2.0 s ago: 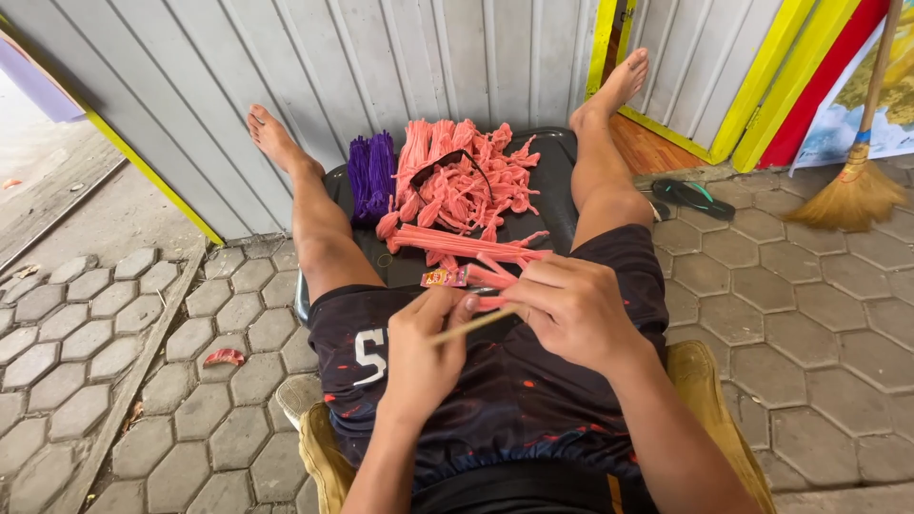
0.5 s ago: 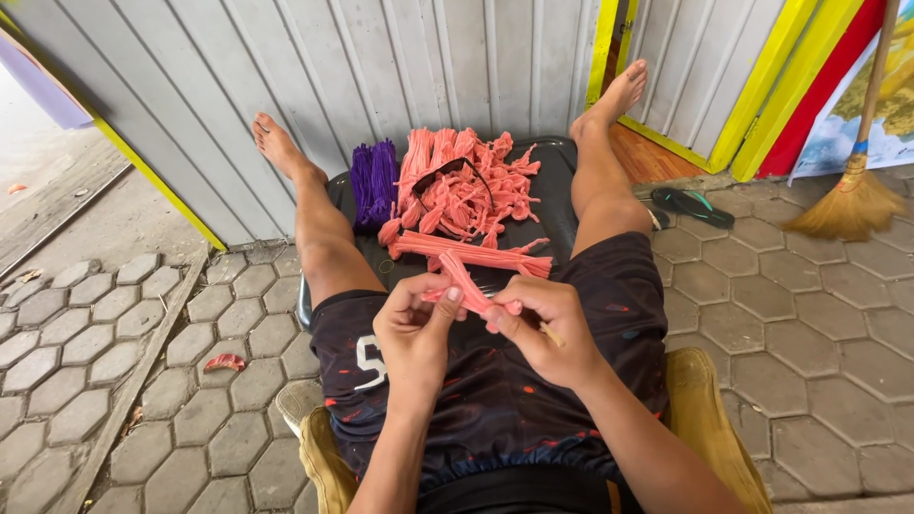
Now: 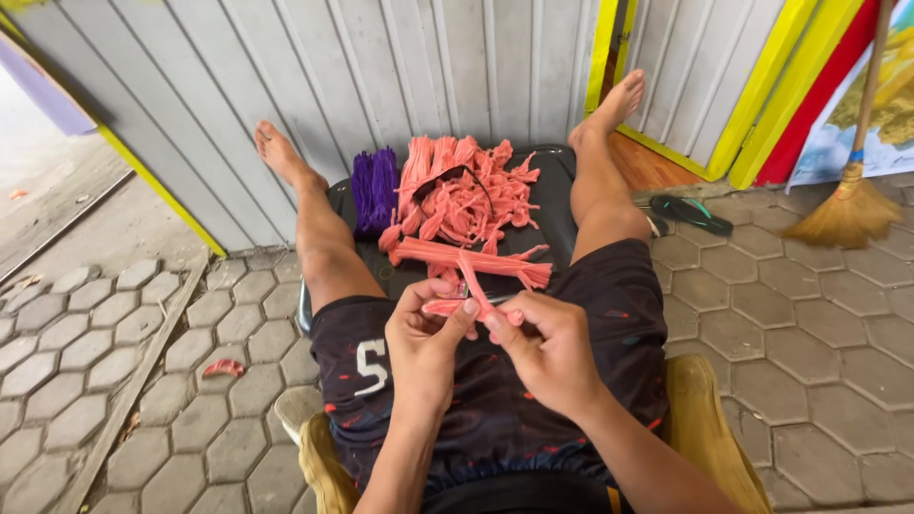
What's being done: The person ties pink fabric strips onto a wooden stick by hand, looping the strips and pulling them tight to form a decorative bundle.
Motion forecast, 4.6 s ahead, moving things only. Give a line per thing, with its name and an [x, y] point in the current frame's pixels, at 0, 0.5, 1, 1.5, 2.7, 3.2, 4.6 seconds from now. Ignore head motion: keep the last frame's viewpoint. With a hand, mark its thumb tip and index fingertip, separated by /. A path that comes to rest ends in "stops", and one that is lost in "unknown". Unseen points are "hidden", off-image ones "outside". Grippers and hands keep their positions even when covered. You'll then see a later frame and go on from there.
pink pipe-cleaner flower bundle: [468, 298] [465, 304] [462, 281] [455, 278] [475, 279] [445, 276] [438, 286]
thin wooden stick: [537, 336] [522, 334] [546, 282] [542, 302] [562, 282] [515, 310] [459, 377]
left hand: [475, 302]/[455, 290] [434, 290]/[449, 292] [468, 294]/[479, 293] [476, 300]/[487, 290] [462, 289]/[471, 290] [441, 279]/[447, 286] [425, 286]/[432, 301]
right hand: [486, 312]/[493, 337] [482, 325]/[481, 338] [501, 294]/[500, 295] [475, 306]/[478, 311] [500, 291]/[498, 287] [474, 312]/[500, 335] [452, 343]/[455, 354]

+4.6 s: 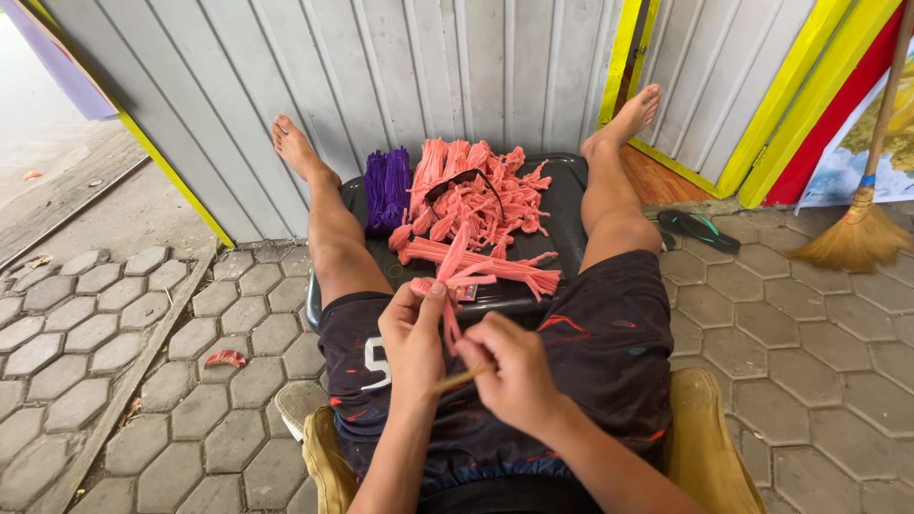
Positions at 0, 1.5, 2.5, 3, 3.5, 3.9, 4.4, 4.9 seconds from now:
pink pipe-cleaner flower bundle: [451, 284] [458, 285] [461, 273] [456, 271] [454, 278] [452, 273] [490, 279] [477, 276]
thin wooden stick: [468, 376] [547, 285] hidden hidden hidden [556, 390] [564, 318] [561, 306]
left hand: [438, 284]/[444, 299] [449, 289]/[454, 293] [448, 280]/[451, 273] [448, 277]/[450, 268] [446, 281]/[450, 274] [442, 280]/[444, 275] [488, 292]/[488, 285] [470, 287]/[471, 285]
right hand: [463, 341]/[465, 352] [514, 297]/[510, 304] unknown

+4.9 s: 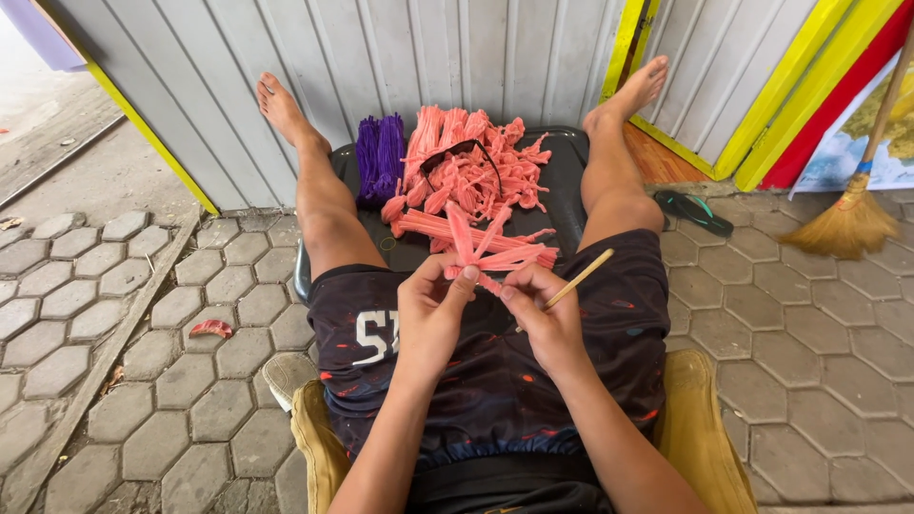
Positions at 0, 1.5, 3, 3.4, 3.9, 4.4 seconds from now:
pink pipe-cleaner flower bundle: [483, 256] [513, 268] [528, 263] [523, 262] stops
left hand: [476, 267]/[477, 265] [510, 283]/[512, 279] [515, 287]/[513, 274] [507, 283]/[508, 275] [502, 279]/[500, 279] [486, 274]/[484, 279]
right hand: [502, 288]/[500, 289] [510, 280]/[512, 268] [523, 272]/[517, 266] [517, 275]/[515, 271] stops

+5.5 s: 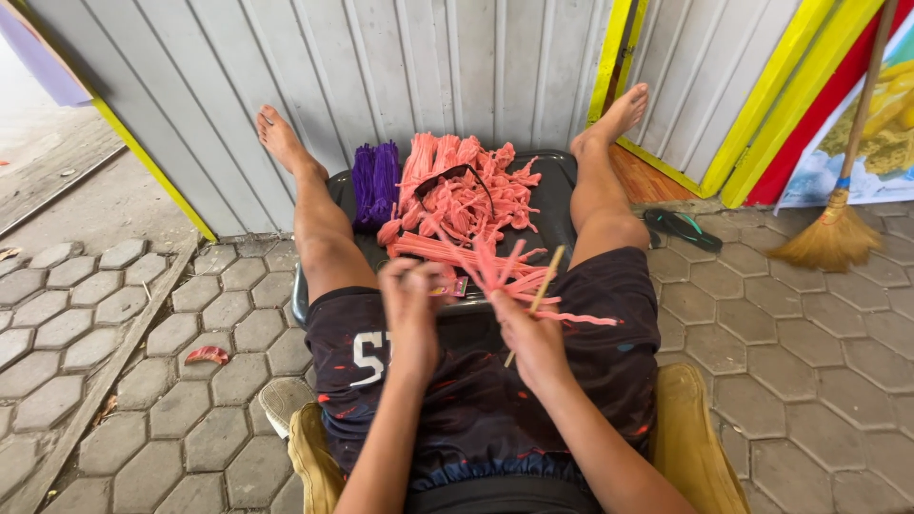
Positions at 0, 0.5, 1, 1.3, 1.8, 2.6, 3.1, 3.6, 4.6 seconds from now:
pink pipe-cleaner flower bundle: [497, 281] [493, 295] [483, 294] [483, 296] [499, 300] [488, 295] [500, 304] [494, 307] [490, 326]
thin wooden stick: [534, 306] [529, 310] [540, 298] [563, 290] [578, 290] [549, 295] [560, 290] [559, 291] [529, 301]
left hand: [417, 275]/[412, 263] [456, 289]/[497, 274] [483, 314]/[485, 285] [500, 317]/[498, 297] [512, 325]/[515, 318] [505, 321]/[513, 305] [509, 343]/[520, 315] [511, 331]/[524, 317] [519, 368]/[534, 359]
right hand: [495, 298]/[500, 308] [479, 313]/[487, 318] [490, 309]/[491, 307] [509, 289]/[511, 284] [518, 277]/[523, 278] [504, 287]/[499, 290] [510, 286]/[511, 281] [508, 292]/[508, 289] [486, 319]/[485, 317]

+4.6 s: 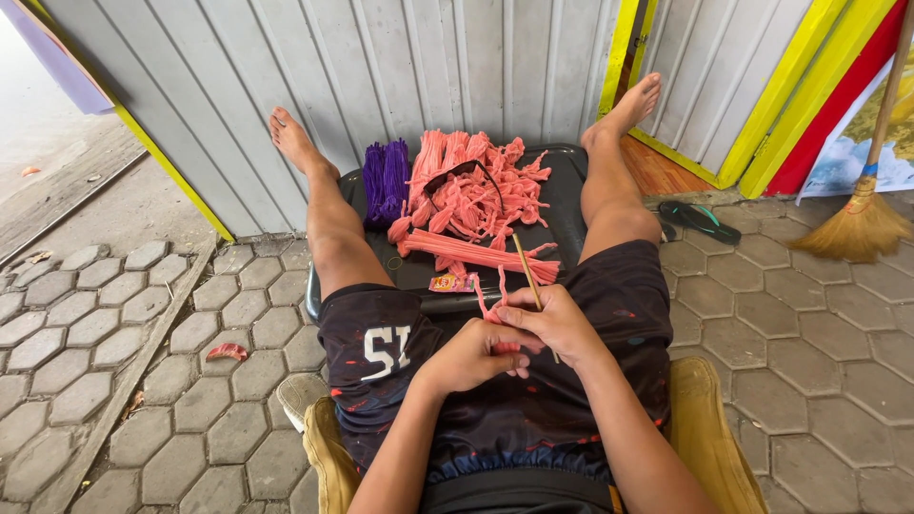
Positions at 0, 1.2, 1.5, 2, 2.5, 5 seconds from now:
pink pipe-cleaner flower bundle: [497, 320] [497, 300] [502, 307] [497, 306] [492, 296] [433, 269]
left hand: [527, 362]/[541, 352] [539, 342]/[551, 341] [534, 350]/[547, 340] [532, 372]/[548, 355] [534, 375]/[541, 369] [443, 265]/[439, 257]
right hand: [492, 313]/[492, 311] [498, 298]/[500, 302] [505, 298]/[504, 300] [489, 313]/[491, 310] [487, 306]/[484, 308] [647, 382]/[645, 343]

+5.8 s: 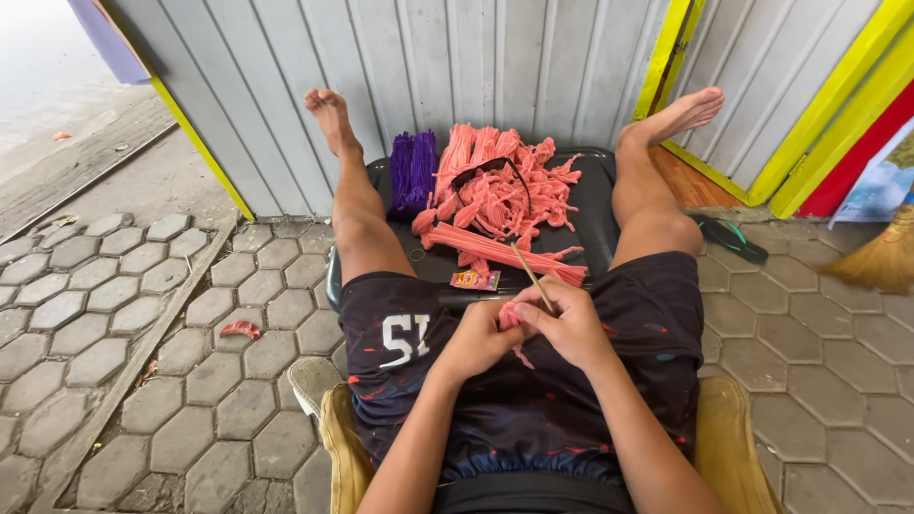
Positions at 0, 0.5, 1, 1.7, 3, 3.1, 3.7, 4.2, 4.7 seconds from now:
pink pipe-cleaner flower bundle: [513, 320] [513, 315] [521, 312] [501, 286] [522, 285] [526, 287] [518, 297] [520, 313] [519, 324]
thin wooden stick: [537, 286] [550, 293] [559, 288] [597, 283] [570, 291] [573, 288] [559, 290] [553, 292] [547, 297]
left hand: [528, 335]/[528, 328] [506, 291]/[514, 294] [517, 294]/[520, 290] [482, 281]/[485, 276] [513, 295]/[514, 297] [518, 301]/[517, 306] [513, 302]/[511, 310] [518, 320]/[516, 330] [515, 331]/[513, 344]
right hand: [517, 306]/[515, 298] [516, 303]/[518, 290] [521, 297]/[523, 286] [561, 269]/[568, 261] [534, 278]/[537, 293] [539, 278]/[541, 289] [525, 290]/[526, 297] [518, 296]/[518, 297] [507, 302]/[511, 307]

